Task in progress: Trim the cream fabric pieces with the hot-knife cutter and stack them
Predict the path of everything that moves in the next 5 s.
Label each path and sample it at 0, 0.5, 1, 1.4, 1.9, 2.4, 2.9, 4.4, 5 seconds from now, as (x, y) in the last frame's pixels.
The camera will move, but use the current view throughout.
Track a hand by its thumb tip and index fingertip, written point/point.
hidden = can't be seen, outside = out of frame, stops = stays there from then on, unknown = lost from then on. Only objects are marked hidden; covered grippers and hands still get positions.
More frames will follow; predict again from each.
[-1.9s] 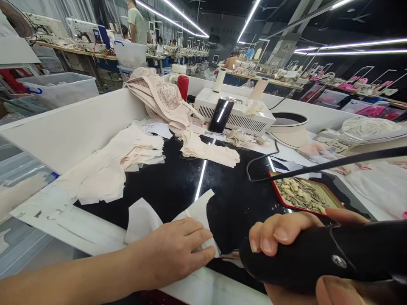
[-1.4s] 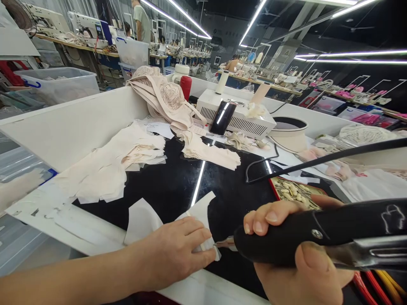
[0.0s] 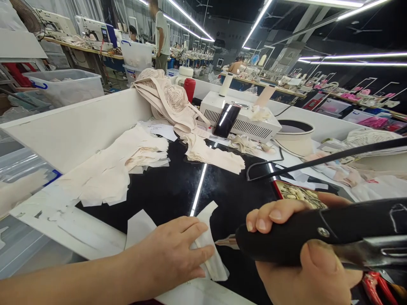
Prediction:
black hot-knife cutter: (328, 235) (320, 224) (316, 225) (315, 225) (313, 225) (302, 211) (301, 200) outside outside
cream fabric piece: (189, 236) (190, 239) (191, 265) (190, 264) (192, 266) (193, 265) (193, 264) (198, 239) (189, 300)
teal thread snips: hidden (333, 270) (333, 270) (333, 270) (333, 270) (333, 270) (333, 270) (304, 246) (276, 261)
left hand: (207, 274)/(211, 250) (214, 272)/(212, 250) (199, 232)/(209, 237) (188, 219)/(204, 231) (188, 226)/(204, 237) (189, 228)/(207, 238) (188, 228)/(207, 238) (200, 234)/(198, 234) (258, 302)/(234, 278)
right hand: (304, 230)/(321, 201) (287, 215)/(310, 190) (286, 217)/(305, 191) (287, 218)/(307, 193) (285, 216)/(308, 192) (268, 198)/(294, 180) (266, 192)/(288, 174) (312, 256)/(306, 262) unknown

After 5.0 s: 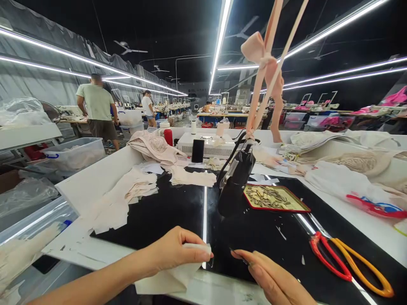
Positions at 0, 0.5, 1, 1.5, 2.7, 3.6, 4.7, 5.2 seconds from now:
cream fabric piece: (175, 275) (169, 281) (171, 283) (171, 283) (174, 283) (176, 284) (191, 264) (181, 234)
teal thread snips: (246, 246) (217, 260) (210, 261) (209, 262) (207, 262) (205, 263) hidden hidden
left hand: (214, 258)/(210, 260) (211, 268)/(214, 267) (209, 269)/(199, 281) (207, 268)/(205, 278) (204, 268)/(206, 273) (207, 269)/(200, 282) (203, 275)/(204, 285) (191, 229)/(194, 239)

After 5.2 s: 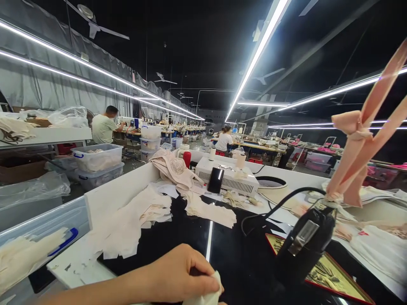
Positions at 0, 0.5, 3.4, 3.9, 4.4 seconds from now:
cream fabric piece: (205, 293) (201, 213) (211, 210) stops
left hand: (217, 289)/(218, 304) (195, 194)/(186, 202) unknown

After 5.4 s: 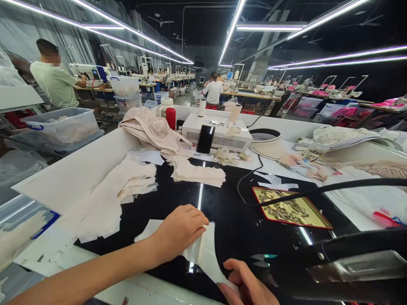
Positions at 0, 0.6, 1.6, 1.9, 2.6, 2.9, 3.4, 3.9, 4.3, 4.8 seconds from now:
black hot-knife cutter: (343, 269) (334, 221) (281, 193) (275, 191) (276, 196) (275, 197) (277, 197) (272, 199) (269, 198) (264, 198)
cream fabric piece: (194, 247) (185, 244) (178, 245) (177, 245) (175, 245) (172, 244) (169, 245) stops
left hand: (204, 228)/(208, 230) (207, 251)/(214, 258) (214, 249)/(219, 248) (215, 248)/(219, 246) (217, 247)/(218, 244) (215, 247)/(217, 243) (216, 250)/(216, 242) (216, 249)/(216, 242) stops

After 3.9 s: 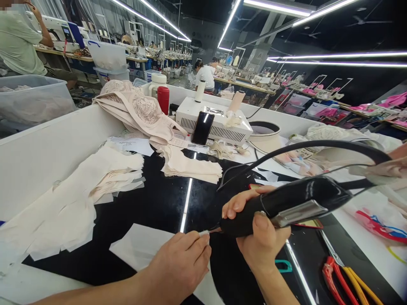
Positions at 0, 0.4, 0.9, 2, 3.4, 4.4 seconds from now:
black hot-knife cutter: (284, 208) (282, 207) (276, 207) (349, 274) (366, 288) (350, 290)
cream fabric piece: (156, 252) (156, 251) (156, 252) (161, 233) stops
left hand: (210, 255)/(209, 246) (209, 254)/(210, 246) (207, 253)/(208, 246) (213, 278)/(217, 272) (216, 278)/(216, 274) (201, 266)/(207, 266)
right hand: (256, 210)/(258, 193) (253, 210)/(255, 193) (250, 216)/(253, 193) (320, 293)/(310, 245) outside/(315, 255) outside/(307, 254)

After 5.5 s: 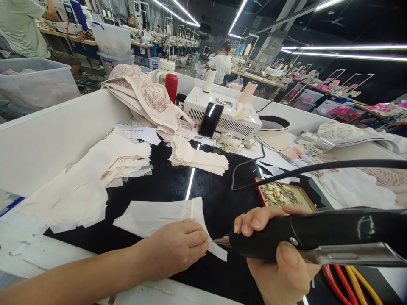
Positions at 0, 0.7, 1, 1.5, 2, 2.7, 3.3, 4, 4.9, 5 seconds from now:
black hot-knife cutter: (318, 237) (341, 264) (328, 258) (347, 272) (347, 230) (299, 201) (280, 192) (282, 204) (307, 209) (309, 210)
cream fabric piece: (169, 218) (168, 218) (169, 218) (168, 218) (186, 221) (186, 238) (179, 240) (177, 241) (173, 248) (171, 248)
left hand: (204, 245)/(208, 248) (205, 246)/(209, 249) (206, 246)/(210, 248) (205, 245)/(210, 247) (187, 228)/(196, 234) (199, 241)/(207, 224) (192, 239)/(193, 223) (191, 240)/(196, 222) (178, 231)/(187, 237) (177, 229)/(187, 237)
right hand: (287, 238)/(289, 212) (319, 266)/(306, 225) (293, 260)/(289, 223) (314, 276)/(310, 233) (303, 228)/(308, 205) (270, 202)/(275, 187) (250, 198)/(252, 186) (255, 209)/(255, 191) (276, 224)/(269, 193) (275, 223)/(269, 193)

